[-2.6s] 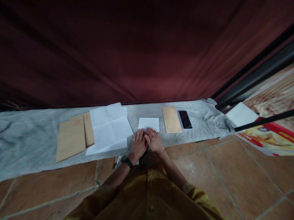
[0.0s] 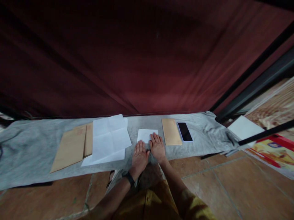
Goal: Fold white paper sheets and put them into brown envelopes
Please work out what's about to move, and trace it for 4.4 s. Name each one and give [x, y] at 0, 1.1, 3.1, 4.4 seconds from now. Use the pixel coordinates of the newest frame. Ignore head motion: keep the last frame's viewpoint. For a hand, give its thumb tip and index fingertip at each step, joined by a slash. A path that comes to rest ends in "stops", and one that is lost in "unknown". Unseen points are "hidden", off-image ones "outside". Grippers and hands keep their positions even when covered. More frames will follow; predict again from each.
folded white paper: [147, 136] [147, 136] [147, 141] [148, 142]
left hand: [147, 151]/[144, 142] [143, 131]/[139, 131] [154, 161]/[155, 151] [141, 145]/[139, 136]
right hand: [151, 142]/[151, 135] [154, 141]/[153, 134] [158, 149]/[156, 149] [156, 149]/[156, 141]

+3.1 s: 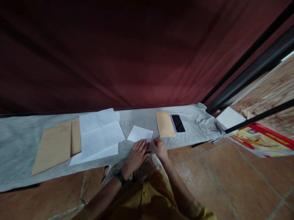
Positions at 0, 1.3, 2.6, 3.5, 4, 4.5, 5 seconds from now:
left hand: [148, 154]/[149, 144] [134, 139]/[132, 130] [139, 155]/[138, 145] [146, 143]/[146, 135] [141, 143]/[139, 134] [141, 144]/[138, 135] [137, 146]/[134, 136]
right hand: [152, 142]/[150, 142] [150, 142]/[150, 135] [150, 155]/[148, 146] [150, 155]/[148, 145] [145, 147]/[144, 140] [146, 142]/[148, 134] [147, 142]/[149, 134]

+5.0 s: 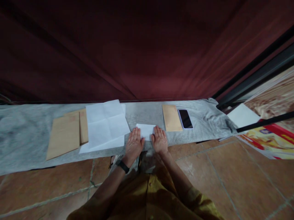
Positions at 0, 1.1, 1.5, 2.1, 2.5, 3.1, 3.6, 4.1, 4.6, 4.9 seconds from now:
folded white paper: [146, 132] [147, 132] [146, 132] [146, 132] [147, 133] [149, 127] [150, 128] [149, 128] [151, 127] [145, 126]
left hand: [143, 139]/[140, 129] [142, 152]/[140, 141] [145, 150]/[146, 140] [143, 150]/[139, 139] [141, 150]/[139, 140] [150, 150]/[149, 139] [148, 151]/[147, 140] [146, 150]/[145, 140] [146, 148]/[144, 139] [145, 137]/[144, 131]
right hand: [152, 136]/[154, 127] [155, 149]/[153, 141] [149, 148]/[148, 140] [156, 133]/[154, 127] [156, 129]/[153, 127] [156, 133]/[154, 130] [151, 146]/[150, 139] [157, 135]/[158, 131] [157, 132]/[156, 133] [154, 136]/[151, 136]

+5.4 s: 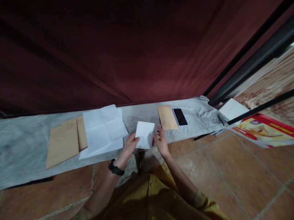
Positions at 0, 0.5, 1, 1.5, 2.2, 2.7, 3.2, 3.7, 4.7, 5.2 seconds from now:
folded white paper: [145, 135] [145, 130] [145, 131] [145, 131] [145, 131] stops
left hand: [141, 138]/[141, 136] [141, 136]/[142, 130] [147, 149]/[146, 140] [145, 150]/[144, 140] [147, 149]/[144, 140] [145, 149]/[142, 140] [143, 149]/[140, 140] [143, 139]/[140, 132] [139, 140]/[143, 134] [136, 139]/[141, 134]
right hand: [154, 134]/[155, 128] [154, 131]/[157, 132] [156, 134]/[156, 133] [146, 144]/[144, 138] [153, 143]/[151, 137] [151, 143]/[149, 136] [147, 135]/[146, 129] [148, 133]/[147, 126] [150, 132]/[150, 125] [154, 130]/[154, 123]

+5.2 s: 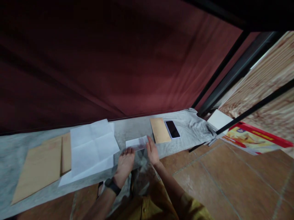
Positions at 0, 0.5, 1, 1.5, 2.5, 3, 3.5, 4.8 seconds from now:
folded white paper: [137, 144] [131, 143] [133, 144] [136, 146] [139, 153] [140, 153] [141, 152] [140, 148]
brown envelope: [40, 168] [40, 168] [40, 168] [40, 168] [42, 164] [54, 163] [66, 161] [110, 154]
left hand: [129, 155]/[134, 150] [128, 151]/[129, 150] [130, 154]/[130, 155] [131, 154]/[131, 153] [49, 167]/[20, 176] unknown
right hand: [148, 144]/[148, 137] [143, 147]/[141, 145] [142, 148]/[141, 149] [143, 149]/[143, 149] [145, 150]/[145, 150] [145, 150]/[146, 149] [147, 148]/[149, 143] [130, 152]/[130, 154]

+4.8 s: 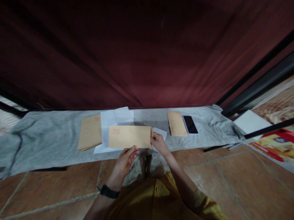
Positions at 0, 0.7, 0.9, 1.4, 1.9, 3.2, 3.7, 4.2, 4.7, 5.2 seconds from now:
folded white paper: [159, 136] [159, 136] [159, 136] [159, 136] [159, 136] [161, 133] [156, 138] [157, 141] [158, 143] [159, 142]
brown envelope: [130, 137] [133, 143] [134, 143] [132, 143] [131, 144] [127, 149] [126, 148] [126, 148] [127, 142] [128, 141]
left hand: [137, 148]/[134, 150] [140, 152]/[141, 135] [139, 151]/[140, 135] [139, 149]/[140, 135] [138, 152]/[136, 134] [131, 156]/[133, 137] [132, 155]/[133, 136] [132, 154]/[133, 136] [132, 151]/[142, 136] [136, 143]/[147, 133]
right hand: [148, 138]/[147, 140] [151, 140]/[150, 141] [151, 139]/[151, 140] [147, 147]/[144, 148] [154, 138]/[151, 136] [172, 133]/[173, 133] [167, 137]/[165, 136] [169, 139]/[165, 140] [167, 141]/[166, 143] [167, 140]/[166, 143]

